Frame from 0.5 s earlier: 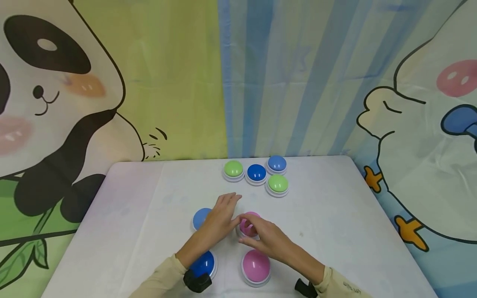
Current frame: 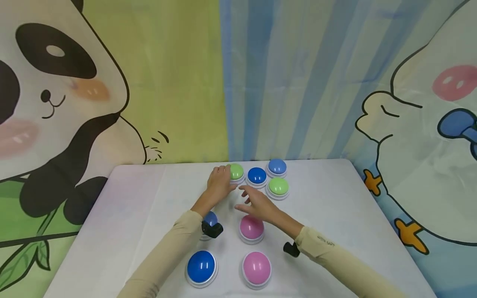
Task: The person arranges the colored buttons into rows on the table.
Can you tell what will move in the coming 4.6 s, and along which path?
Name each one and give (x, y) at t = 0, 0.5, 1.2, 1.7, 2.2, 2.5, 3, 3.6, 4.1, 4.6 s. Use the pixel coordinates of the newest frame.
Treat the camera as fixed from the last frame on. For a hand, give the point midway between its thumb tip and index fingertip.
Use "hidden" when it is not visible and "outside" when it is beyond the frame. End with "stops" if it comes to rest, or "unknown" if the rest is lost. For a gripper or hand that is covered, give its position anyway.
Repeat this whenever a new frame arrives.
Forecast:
green dome button: (236, 173) (236, 173) (231, 172) (243, 174) (253, 184) (256, 189) (260, 197) (268, 206) (273, 212) (279, 217)
left hand: (231, 177) (231, 174) (230, 174) (242, 176) (252, 186) (255, 190) (260, 198) (268, 208) (272, 214) (278, 219)
right hand: (235, 199) (237, 176) (233, 175) (243, 178) (253, 188) (257, 192) (262, 201) (270, 211) (274, 217) (280, 222)

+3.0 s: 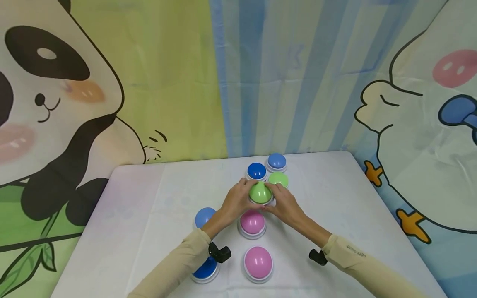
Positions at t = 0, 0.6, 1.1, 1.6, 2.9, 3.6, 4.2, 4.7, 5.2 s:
green dome button: (260, 194) (268, 202) (273, 208) (279, 212) (301, 215) (302, 219) (301, 218) (300, 217) (295, 219)
left hand: (260, 194) (268, 204) (273, 210) (279, 215) (301, 218) (300, 223) (301, 218) (296, 216) (262, 183)
right hand: (262, 198) (270, 207) (275, 213) (281, 217) (302, 220) (302, 224) (301, 224) (303, 224) (287, 206)

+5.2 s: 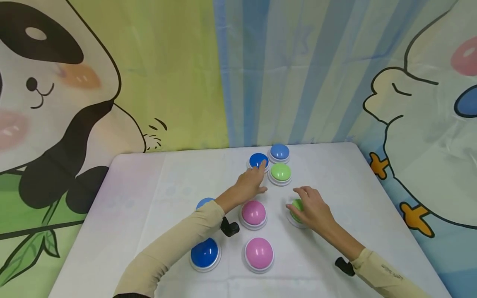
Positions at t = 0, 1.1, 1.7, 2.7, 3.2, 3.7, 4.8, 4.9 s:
dark blue dome button: (258, 161) (257, 164) (258, 164) (265, 166) (275, 172) (282, 181) (295, 203) (296, 207)
left hand: (264, 175) (256, 164) (256, 164) (262, 165) (273, 171) (279, 181) (291, 205) (292, 208)
right hand: (289, 199) (254, 165) (255, 165) (262, 167) (272, 174) (280, 183) (293, 207) (294, 210)

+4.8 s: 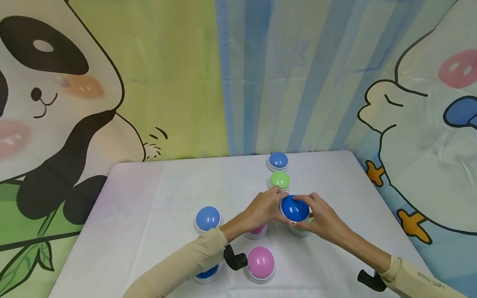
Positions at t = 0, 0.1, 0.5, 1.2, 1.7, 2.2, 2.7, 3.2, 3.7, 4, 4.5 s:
dark blue dome button: (295, 209) (296, 213) (303, 224) (306, 247) (307, 259) (312, 263) (323, 265) (321, 268) (319, 271) stops
left hand: (291, 211) (292, 215) (300, 228) (302, 250) (301, 263) (304, 269) (316, 269) (313, 270) (313, 274) stops
right hand: (293, 214) (294, 217) (300, 229) (300, 252) (300, 265) (304, 270) (316, 272) stops

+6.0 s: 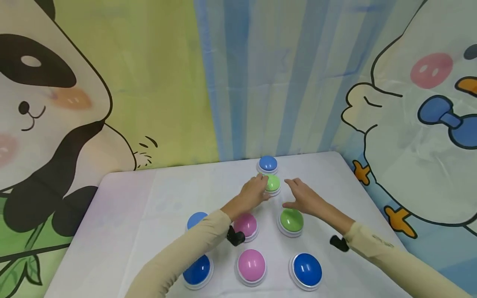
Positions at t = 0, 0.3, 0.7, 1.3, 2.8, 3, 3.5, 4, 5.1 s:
green dome button: (272, 184) (270, 184) (270, 184) (267, 187) (279, 219) (281, 224) (284, 231) (302, 237) (342, 245)
left hand: (269, 190) (268, 185) (269, 186) (264, 189) (275, 223) (277, 228) (280, 235) (299, 242) (338, 248)
right hand: (283, 195) (272, 185) (269, 185) (268, 189) (278, 223) (279, 228) (282, 234) (299, 242) (340, 250)

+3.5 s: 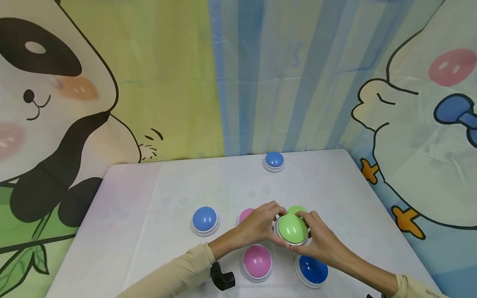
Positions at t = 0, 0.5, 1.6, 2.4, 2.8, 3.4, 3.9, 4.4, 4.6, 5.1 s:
green dome button: (292, 229) (311, 237) (350, 245) (356, 261) (353, 263) (352, 266) stops
left hand: (288, 233) (307, 241) (346, 248) (350, 266) (348, 267) (346, 269) (347, 268) (327, 228) (320, 223) (312, 213)
right hand: (289, 233) (307, 241) (348, 250) (352, 265) (351, 268) (349, 270) (347, 268) (342, 238) (330, 230) (317, 217)

